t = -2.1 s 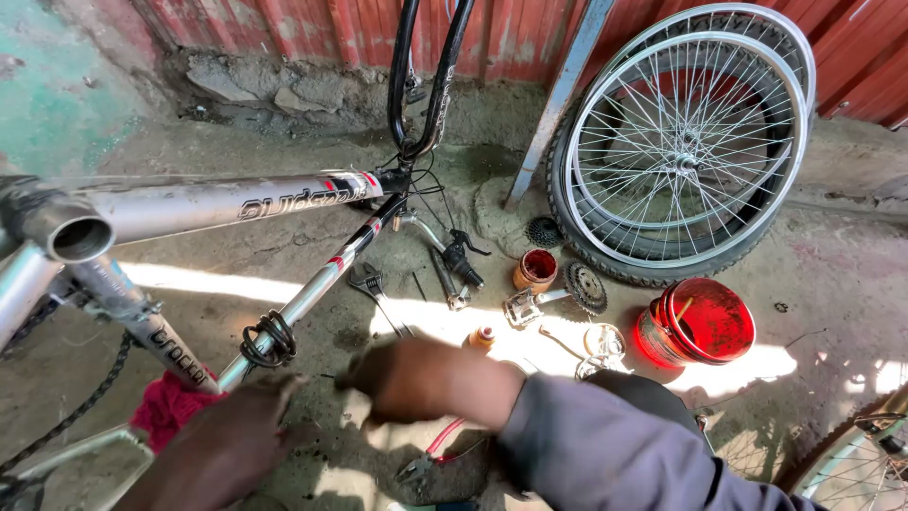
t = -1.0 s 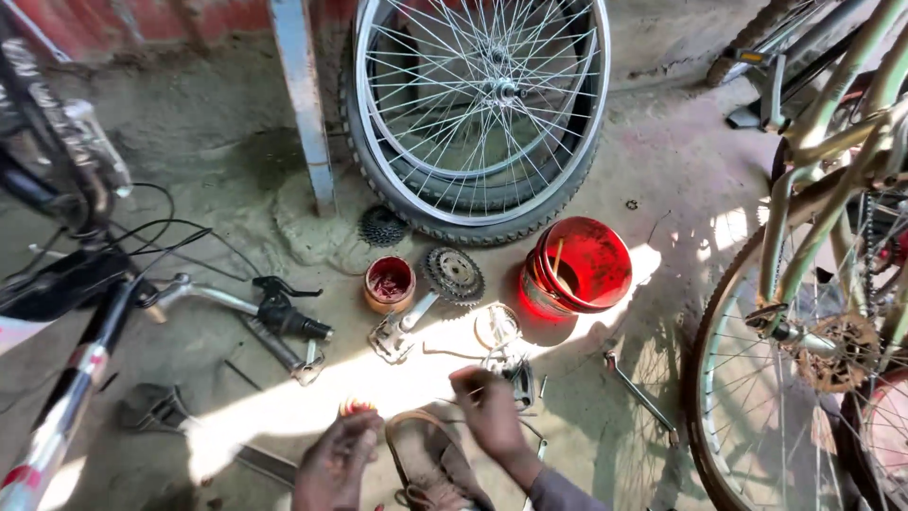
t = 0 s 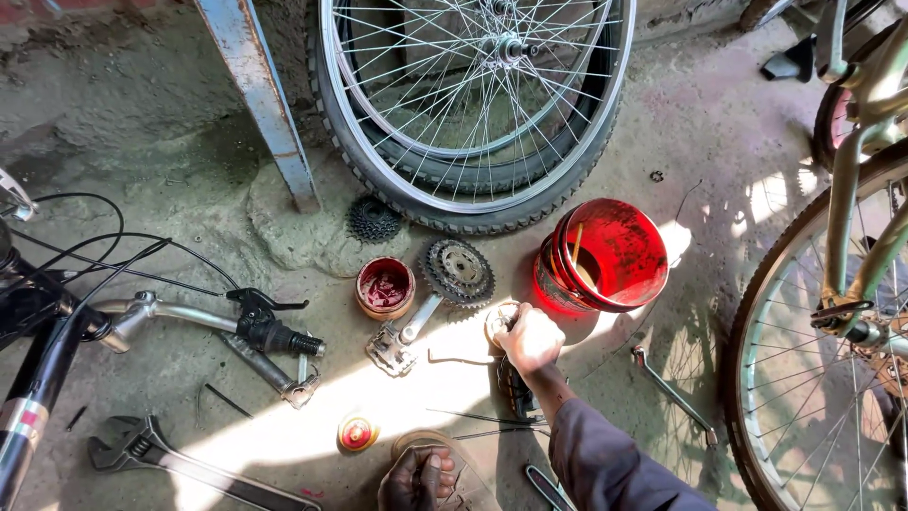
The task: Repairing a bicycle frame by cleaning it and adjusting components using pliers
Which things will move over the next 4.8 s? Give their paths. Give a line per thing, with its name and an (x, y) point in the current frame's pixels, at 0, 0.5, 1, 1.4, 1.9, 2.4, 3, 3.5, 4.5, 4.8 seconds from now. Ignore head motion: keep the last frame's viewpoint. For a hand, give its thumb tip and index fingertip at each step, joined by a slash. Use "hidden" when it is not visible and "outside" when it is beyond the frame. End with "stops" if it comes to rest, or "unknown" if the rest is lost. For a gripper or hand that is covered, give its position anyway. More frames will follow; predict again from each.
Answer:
round tan jar lid: (501, 325) (501, 325) (501, 325) (508, 326) (518, 325) (435, 409) (439, 411) (399, 465) (428, 472) outside
bunch of steel ball bearings: hidden hidden hidden hidden hidden (399, 395) (399, 414) (368, 456) outside outside
small metal bearing cup parts: (505, 325) (510, 353) (477, 368) (480, 379) (480, 379) hidden hidden hidden hidden hidden
left hand: (435, 462)/(444, 460) (430, 464)/(440, 462) (425, 469)/(434, 465) (436, 464)/(443, 465) (434, 461)/(444, 459) (363, 405)/(400, 365) (337, 404)/(406, 350) (402, 381)/(445, 373) (233, 509)/outside outside
right hand: (501, 325)/(522, 317) (509, 350)/(523, 349) (477, 378)/(488, 367) (531, 328)/(543, 340) (545, 335)/(550, 346) (477, 404)/(493, 409) (491, 409)/(491, 367) outside/(400, 467) outside/(510, 421) outside/(518, 490)

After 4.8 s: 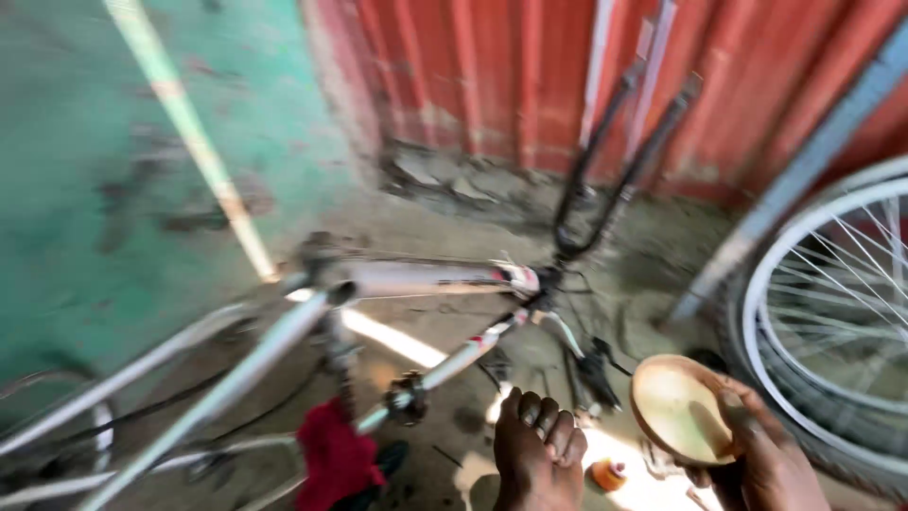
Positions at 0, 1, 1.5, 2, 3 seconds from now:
round tan jar lid: (685, 410) (379, 336) (99, 345) stops
bunch of steel ball bearings: (516, 390) (410, 485) (300, 506) (374, 488) hidden
left hand: (514, 389)/(525, 424) (371, 443)/(393, 456) (219, 467)/(257, 452) (300, 437)/(331, 385) outside/(347, 366)
right hand: (728, 396)/(689, 382) (373, 411)/(433, 291) outside/(243, 474) outside (548, 464)/(381, 421)

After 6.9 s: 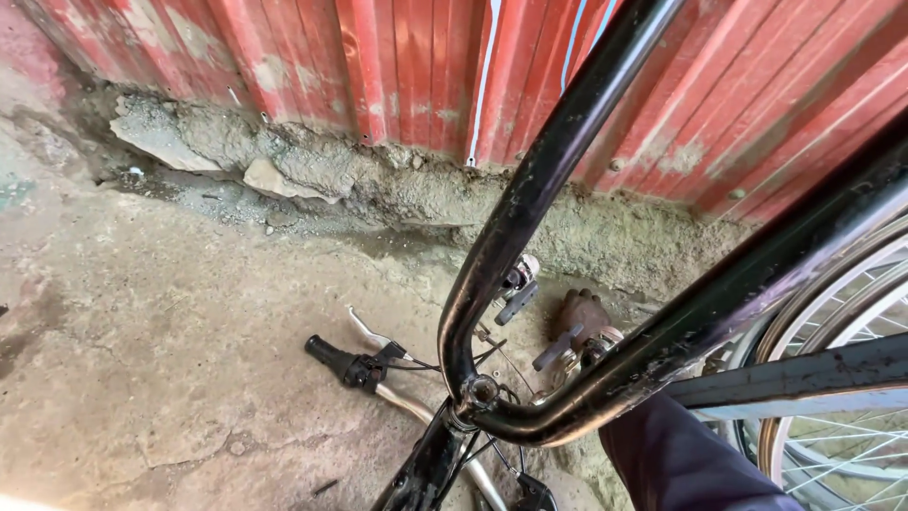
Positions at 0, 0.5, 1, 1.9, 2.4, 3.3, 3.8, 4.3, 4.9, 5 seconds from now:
right hand: (612, 399)/(610, 406) (601, 468)/(597, 471) unknown

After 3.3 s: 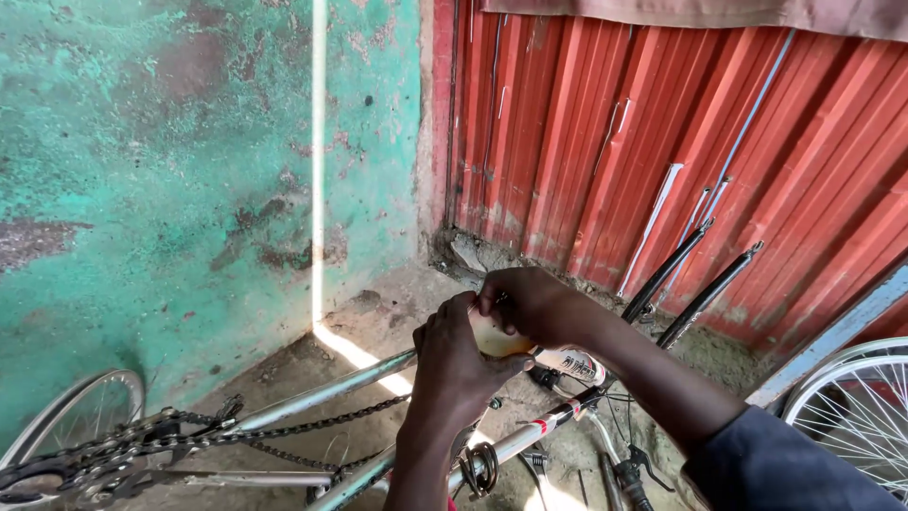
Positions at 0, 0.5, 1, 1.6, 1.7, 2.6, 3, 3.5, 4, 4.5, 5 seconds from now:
round tan jar lid: (497, 332) (501, 334) (494, 337) (484, 345) stops
bunch of steel ball bearings: hidden (484, 349) (466, 369) stops
left hand: (526, 369)/(480, 310) (529, 375)/(485, 304) (538, 382)/(456, 275) (445, 510)/(487, 484) (501, 477)/(524, 478) outside outside outside outside outside outside
right hand: (503, 318)/(490, 322) (509, 329)/(497, 319) (559, 410)/(552, 409) outside outside outside outside outside outside outside/(593, 508) outside

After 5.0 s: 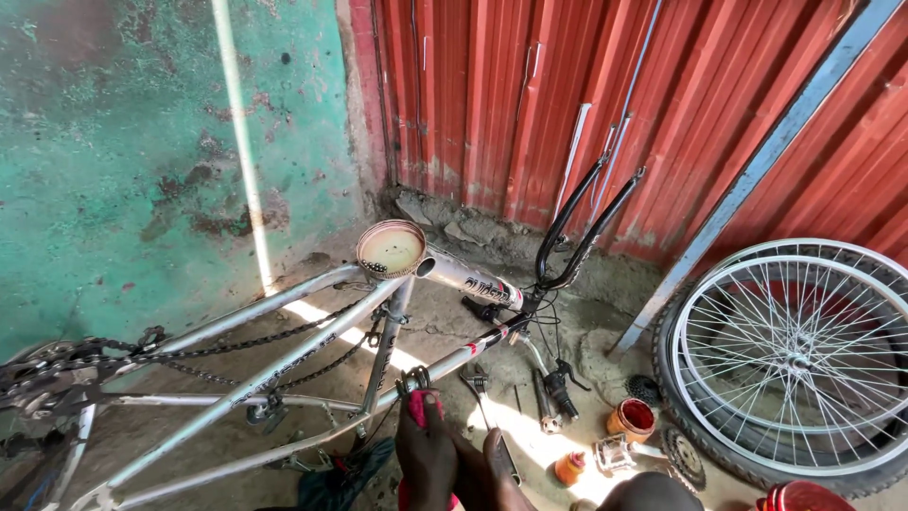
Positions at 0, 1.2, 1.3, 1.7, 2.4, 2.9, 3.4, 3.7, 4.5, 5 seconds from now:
red cleaning rag: (423, 414) (436, 441) (449, 456) (366, 421) (352, 393) (359, 404) stops
left hand: (428, 403)/(438, 398) (429, 412)/(449, 414) (433, 409)/(449, 406) (366, 393)/(337, 381) (369, 387)/(350, 358) (488, 425)/(464, 398) (516, 379)/(520, 383) (507, 356)/(508, 359) (458, 424)/(463, 420) (412, 421)/(411, 392)
right hand: (503, 421)/(450, 442) (445, 457)/(451, 410) (461, 449)/(454, 414) (455, 481)/(460, 443) (463, 505)/(462, 472) (499, 425)/(506, 413) (594, 365)/(578, 361) (590, 359)/(584, 353) (485, 454)/(482, 454) outside

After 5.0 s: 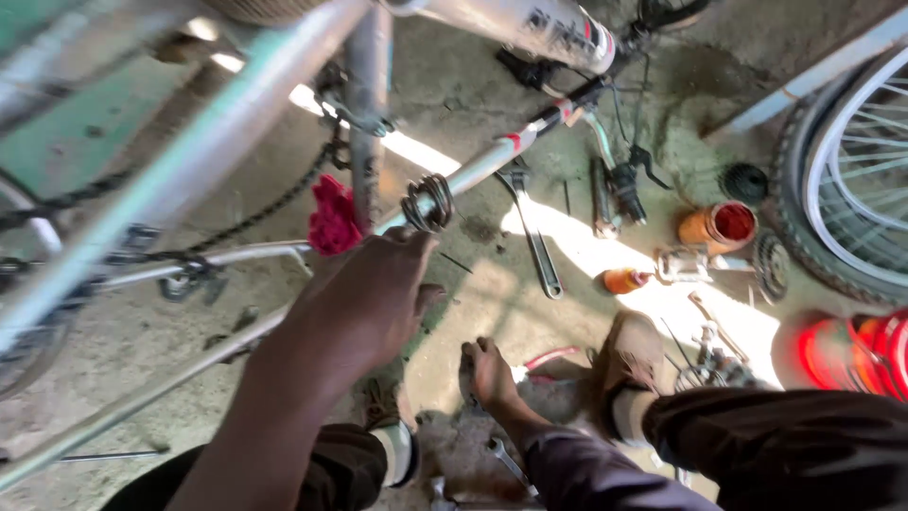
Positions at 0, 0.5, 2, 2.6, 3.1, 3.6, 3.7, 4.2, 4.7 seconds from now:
small metal bearing retainer ring: (467, 356) (499, 351) (506, 268) (634, 123) (701, 81) (752, 106) (744, 112) (684, 92) (583, 242)
left hand: (427, 302)/(425, 250) (468, 325)/(444, 276) (493, 222)/(508, 193) (548, 172)/(557, 136) (571, 151)/(592, 120) (589, 162)/(607, 135) (589, 164)/(607, 138) (565, 142)/(579, 88) (510, 191)/(565, 212)
right hand: (475, 371)/(468, 352) (498, 351)/(495, 352) (493, 250)/(522, 228) (556, 189)/(559, 174) (596, 170)/(587, 164) (613, 175)/(617, 187) (613, 175)/(619, 187) (618, 151)/(586, 140) (581, 200)/(576, 178)

